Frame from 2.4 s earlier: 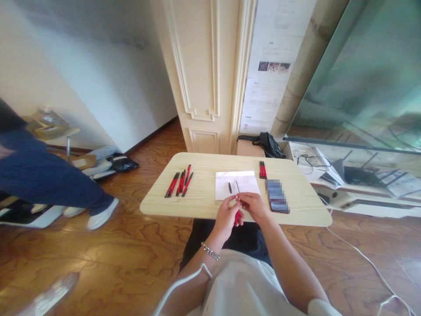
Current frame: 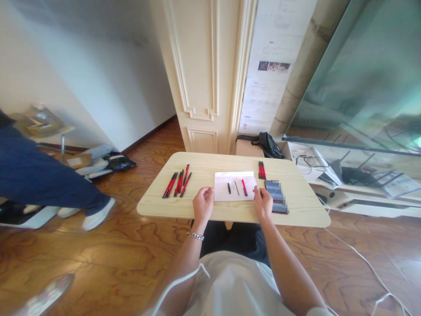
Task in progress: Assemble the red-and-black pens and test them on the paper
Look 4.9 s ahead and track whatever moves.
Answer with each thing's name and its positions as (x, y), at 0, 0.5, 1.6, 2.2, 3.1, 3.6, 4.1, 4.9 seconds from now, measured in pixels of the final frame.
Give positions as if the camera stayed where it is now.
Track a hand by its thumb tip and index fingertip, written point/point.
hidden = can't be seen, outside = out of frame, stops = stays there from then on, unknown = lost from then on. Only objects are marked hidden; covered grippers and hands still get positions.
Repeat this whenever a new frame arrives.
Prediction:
red-and-black pen (barrel): (244, 187) (244, 187) (243, 181) (227, 189) stops
left hand: (213, 190)/(213, 190) (212, 192)/(212, 193) (221, 193)/(221, 191) (229, 193)/(231, 190) stops
right hand: (258, 187)/(253, 193) (259, 187)/(254, 194) (243, 175)/(242, 179) (243, 182)/(241, 182) (239, 182)/(236, 180) (237, 186)/(234, 185) (236, 188)/(232, 186) (239, 186)/(240, 187)

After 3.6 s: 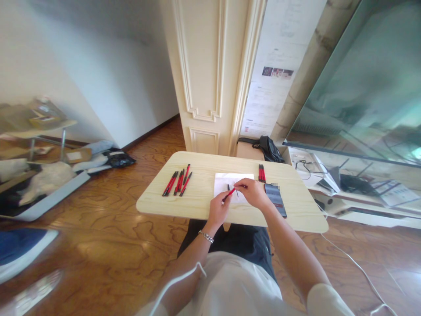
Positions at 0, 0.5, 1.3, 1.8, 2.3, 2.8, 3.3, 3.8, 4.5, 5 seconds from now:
thin pen refill: (237, 192) (237, 192) (235, 186) (242, 175) (233, 180) stops
right hand: (237, 187)/(234, 187) (236, 189)/(232, 188) (238, 188)/(240, 189) (243, 175)/(241, 174) (233, 184)/(232, 185) (234, 185)/(233, 188) (233, 187)/(234, 189) (235, 187)/(235, 188) (243, 174)/(241, 170) (239, 172)/(238, 169)

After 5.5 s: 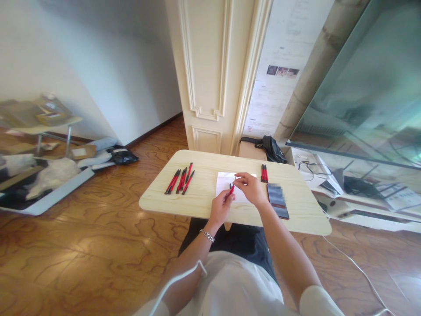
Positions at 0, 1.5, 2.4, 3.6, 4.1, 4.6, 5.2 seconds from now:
black pen grip tip: (230, 185) (241, 172) (242, 173) (238, 183) stops
left hand: (233, 195)/(235, 192) (233, 196)/(235, 194) (233, 196)/(236, 194) (233, 196)/(237, 198) stops
right hand: (237, 183)/(235, 176) (243, 168)/(243, 165) (244, 168)/(245, 165) (241, 181)/(239, 179) (240, 183)/(239, 182) (237, 183)/(244, 191) (238, 184)/(241, 188)

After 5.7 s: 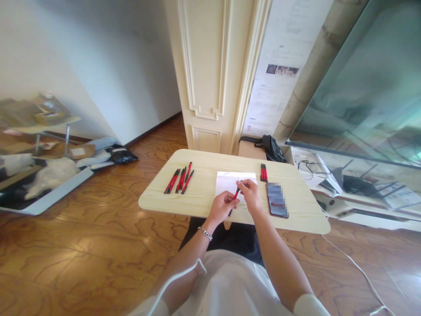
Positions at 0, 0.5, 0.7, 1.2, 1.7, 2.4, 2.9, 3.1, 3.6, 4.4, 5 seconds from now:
red-and-black pen (barrel): (236, 195) (235, 196) (236, 196) (230, 194) (243, 193) (261, 188) (261, 188) (262, 188) (253, 187) (249, 190) (259, 187)
left hand: (239, 200)/(236, 201) (238, 200)/(236, 202) (239, 201)/(237, 203) (235, 195)/(233, 194) (239, 199)/(237, 193) (226, 197)/(227, 194) (225, 199)/(228, 195) stops
right hand: (239, 182)/(240, 185) (239, 183)/(238, 187) (239, 183)/(240, 188) (244, 188)/(240, 188) (260, 184)/(254, 185) (271, 178)/(265, 183) (272, 175)/(266, 180) (272, 172)/(265, 178) (249, 182)/(246, 185) (241, 191)/(239, 192) (250, 183)/(249, 188)

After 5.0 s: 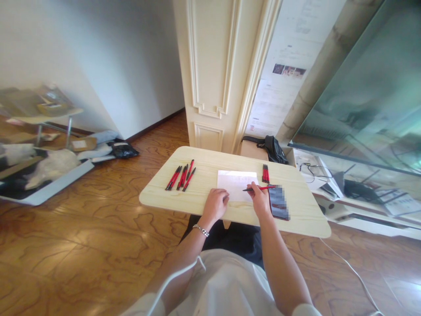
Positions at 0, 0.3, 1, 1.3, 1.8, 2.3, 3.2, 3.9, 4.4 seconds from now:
red-and-black pen (barrel): (261, 188) (264, 187) (269, 187) (263, 185) (243, 189) (242, 193) (252, 190) (271, 174) (270, 174)
left hand: (228, 197)/(231, 196) (227, 197)/(231, 196) (227, 198)/(231, 196) (227, 197)/(231, 196) (237, 189)/(238, 185) (241, 187)/(237, 190) (251, 183)/(252, 183) (224, 191)/(223, 189) (225, 192)/(224, 190)
right hand: (253, 183)/(251, 188) (264, 180)/(259, 180) (286, 179)/(268, 183) (274, 178)/(266, 180) (248, 190)/(248, 190) (247, 199)/(244, 196) (253, 196)/(251, 196) (271, 175)/(273, 177) (271, 175)/(271, 176)

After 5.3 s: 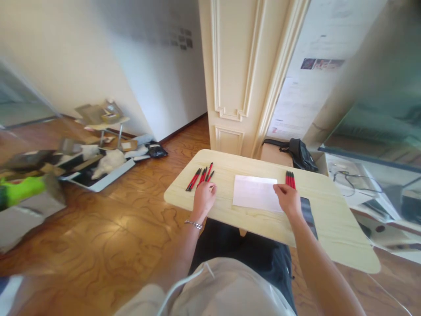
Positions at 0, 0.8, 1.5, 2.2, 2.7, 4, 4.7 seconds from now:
red-and-black pen: (209, 179) (209, 179) (262, 200) (257, 201) (257, 201) (260, 202) (255, 206)
left hand: (217, 188)/(218, 187) (210, 186)/(207, 189) (261, 211)/(258, 214) (241, 200)/(241, 201) (237, 192)/(237, 192) (238, 194)/(238, 195) (256, 202)/(259, 209)
right hand: (275, 186)/(275, 189) (265, 198)/(264, 198) (262, 201)/(263, 200) (256, 198)/(255, 197) (275, 194)/(270, 199) (255, 191)/(259, 193) (261, 193)/(256, 195)

